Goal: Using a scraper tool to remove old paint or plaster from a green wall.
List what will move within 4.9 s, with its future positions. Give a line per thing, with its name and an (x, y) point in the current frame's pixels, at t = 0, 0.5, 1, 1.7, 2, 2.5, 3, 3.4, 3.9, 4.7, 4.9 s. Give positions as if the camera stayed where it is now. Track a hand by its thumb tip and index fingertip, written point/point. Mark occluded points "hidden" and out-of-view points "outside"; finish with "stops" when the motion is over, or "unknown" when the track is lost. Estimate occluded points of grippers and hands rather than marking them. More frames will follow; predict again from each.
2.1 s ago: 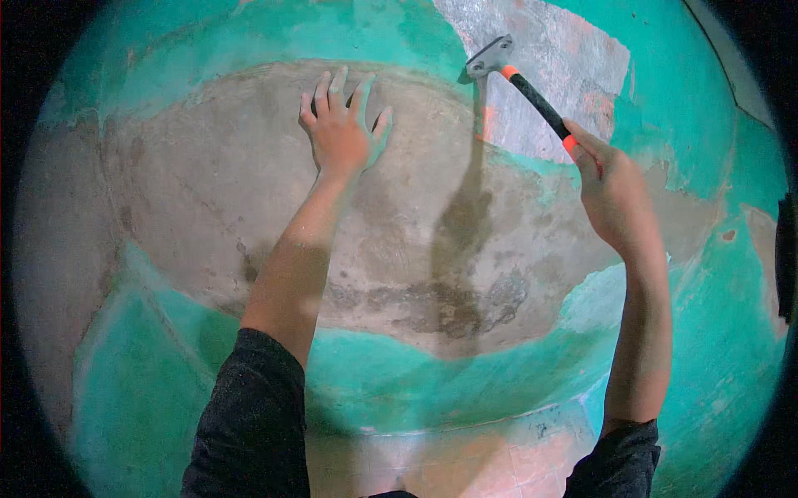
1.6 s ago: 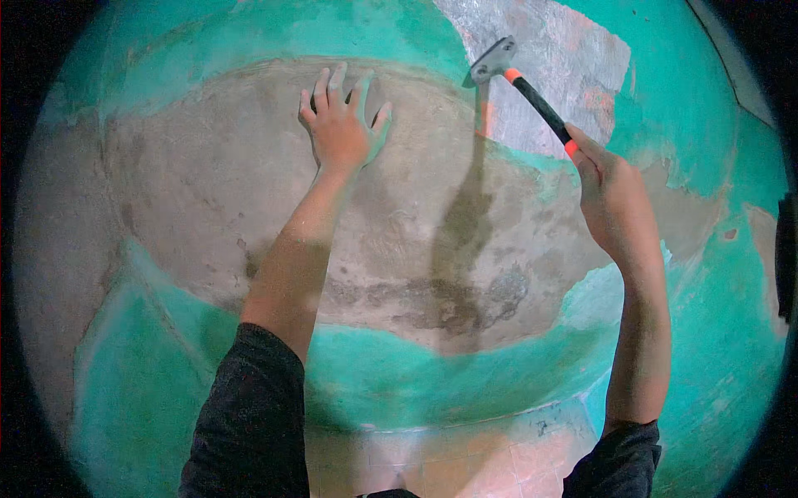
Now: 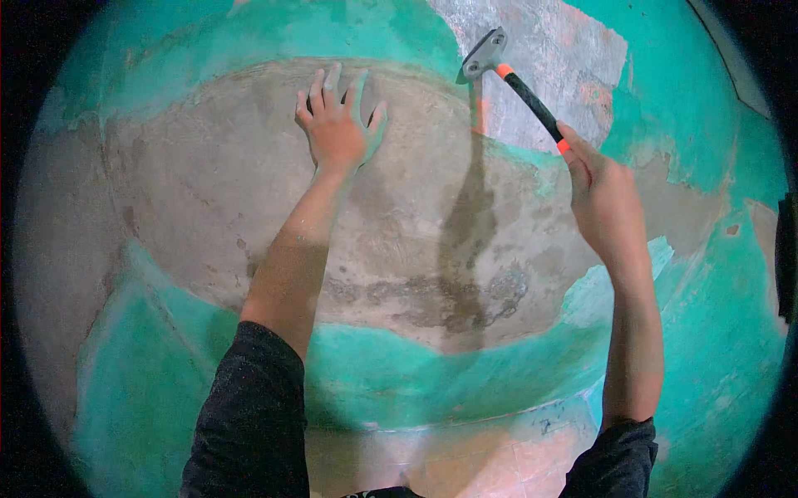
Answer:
scraper with black and orange handle: (541, 111) (535, 106) (532, 103) (529, 95) (529, 90) (529, 87) (534, 89) (527, 90) (522, 85) (528, 80) (530, 79)
right hand: (568, 154)/(561, 131) (564, 151)/(557, 129) (563, 149)/(557, 127) (559, 133)/(555, 115) (563, 131)/(557, 112) (562, 124)/(558, 109) (566, 125)/(561, 107) (560, 126)/(553, 109) (551, 125)/(546, 111) (558, 116)/(554, 104) (560, 112)/(555, 101)

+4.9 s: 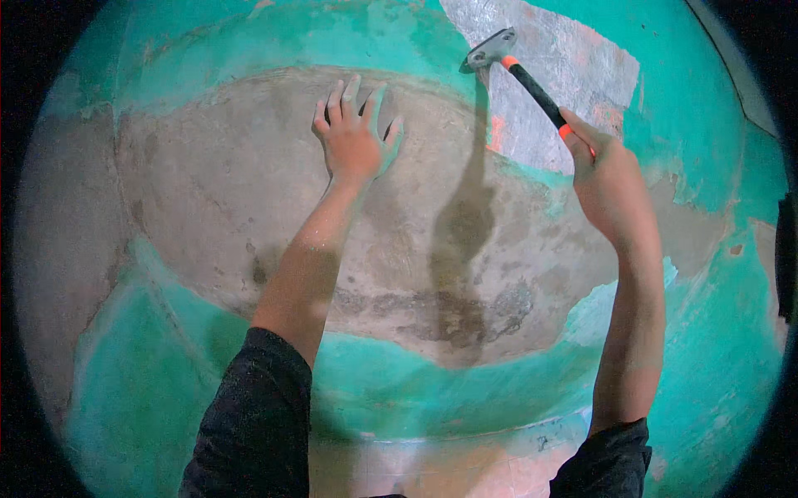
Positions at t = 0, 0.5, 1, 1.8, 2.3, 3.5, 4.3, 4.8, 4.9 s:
scraper with black and orange handle: (545, 102) (544, 102) (548, 106) (536, 93) (544, 105) (549, 111) (555, 139) (555, 146) (558, 147)
right hand: (573, 135)/(568, 124) (572, 135)/(566, 121) (574, 134)/(569, 118) (565, 124)/(559, 112) (573, 134)/(569, 118) (576, 139)/(573, 122) (586, 176)/(580, 156) (583, 188)/(578, 168) (584, 186)/(579, 166)

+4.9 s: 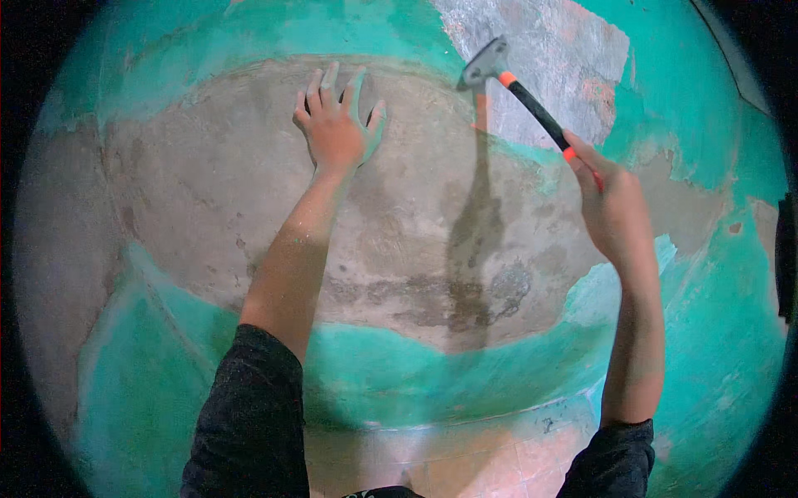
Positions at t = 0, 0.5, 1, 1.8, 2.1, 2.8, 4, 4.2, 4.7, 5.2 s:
scraper with black and orange handle: (547, 122) (555, 130) (550, 146) (546, 143) (544, 131) (546, 156) (546, 155) (545, 133) (543, 140) (535, 130)
right hand: (576, 161)/(570, 141) (585, 172)/(580, 149) (574, 185)/(569, 160) (573, 187)/(568, 164) (572, 177)/(569, 156) (568, 193)/(566, 173) (567, 188)/(562, 166) (568, 172)/(566, 153) (570, 185)/(568, 163) (558, 176)/(555, 157)

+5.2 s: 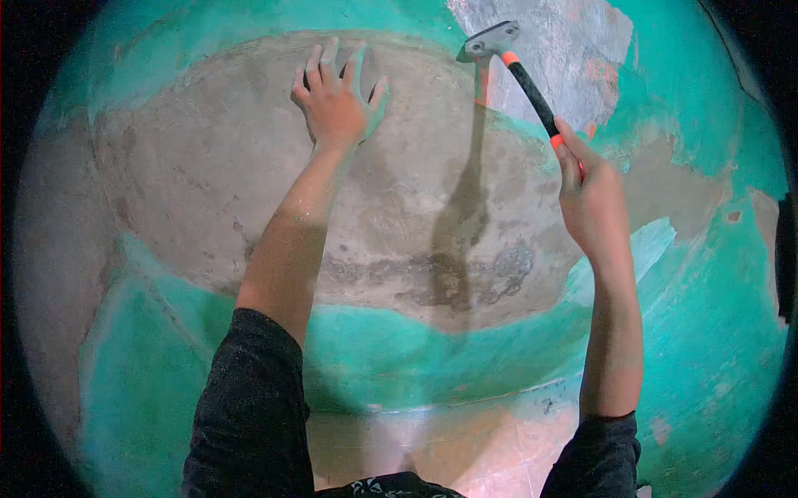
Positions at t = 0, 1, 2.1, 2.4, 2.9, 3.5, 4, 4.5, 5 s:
scraper with black and orange handle: (541, 106) (541, 103) (549, 128) (551, 123) (551, 110) (552, 114) (556, 120) (555, 111) (554, 104)
right hand: (565, 152)/(562, 133) (568, 155)/(563, 135) (576, 172)/(571, 152) (576, 166)/(571, 143) (577, 153)/(571, 132) (578, 147)/(572, 127) (580, 157)/(574, 136) (579, 145)/(572, 122) (582, 142)/(574, 123)

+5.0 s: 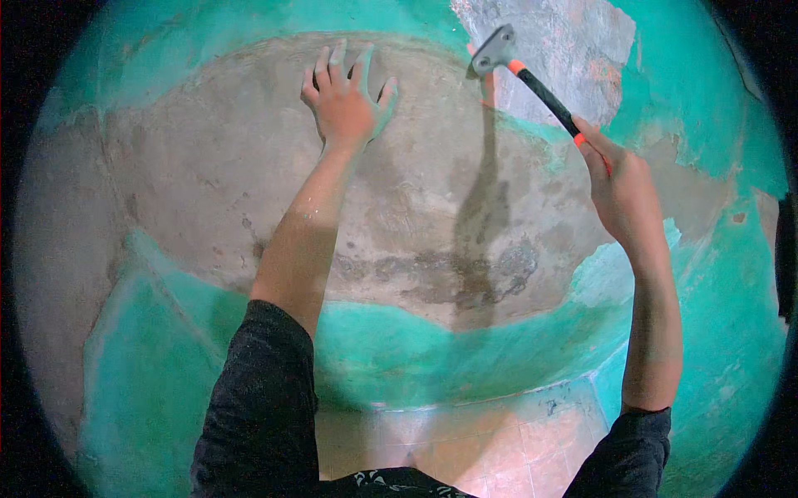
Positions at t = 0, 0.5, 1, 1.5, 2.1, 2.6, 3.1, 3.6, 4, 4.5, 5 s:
scraper with black and orange handle: (557, 107) (561, 115) (562, 120) (559, 105) (559, 125) (555, 124) (560, 119) (562, 120) (560, 120) (561, 123) (553, 111)
left hand: (392, 82)/(369, 47) (394, 83)/(371, 49) (392, 84)/(371, 49) (394, 83)/(373, 49) (499, 103)/(500, 85) (488, 87)/(482, 77) (492, 84)/(488, 76) (488, 86)/(486, 76) (486, 83)/(484, 70) (483, 91)/(484, 78) (476, 75)/(477, 60)
right hand: (584, 144)/(577, 125) (590, 152)/(582, 132) (585, 156)/(582, 136) (588, 143)/(581, 121) (585, 165)/(579, 146) (589, 165)/(581, 143) (592, 159)/(584, 134) (594, 165)/(584, 139) (592, 166)/(583, 138) (593, 174)/(584, 147) (588, 161)/(580, 135)

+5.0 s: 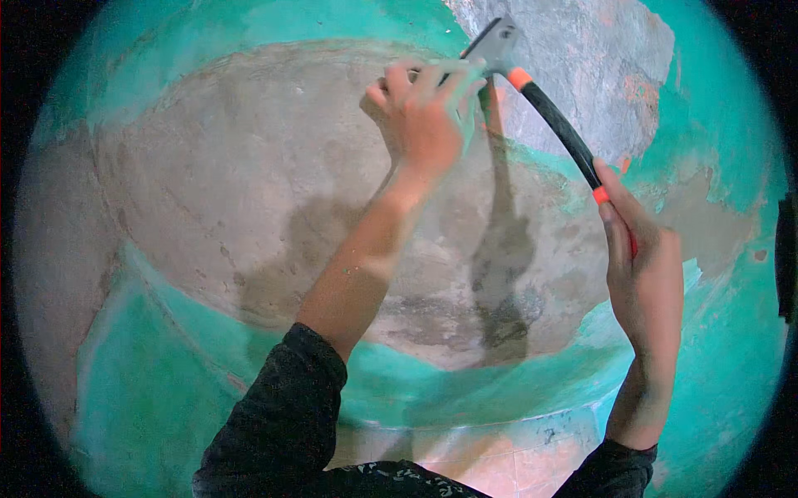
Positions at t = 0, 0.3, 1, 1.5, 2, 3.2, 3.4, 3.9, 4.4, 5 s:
scraper with black and orange handle: (572, 139) (560, 132) (583, 174) (565, 146) (580, 157) (563, 139) (568, 150) (553, 131) (554, 140) (549, 151)
left hand: (475, 87)/(476, 69) (467, 81)/(469, 63) (486, 113)/(504, 94) (475, 90)/(476, 73) (482, 89)/(491, 72) (464, 90)/(466, 69) (465, 95)/(470, 76) (456, 88)/(458, 71) (459, 92)/(462, 74) (445, 89)/(461, 68)
right hand: (612, 213)/(605, 175) (602, 206)/(596, 170) (612, 267)/(620, 220) (605, 252)/(605, 202) (609, 259)/(612, 210) (597, 244)/(600, 191) (599, 245)/(601, 192) (596, 236)/(590, 185) (593, 245)/(593, 193) (587, 249)/(588, 198)

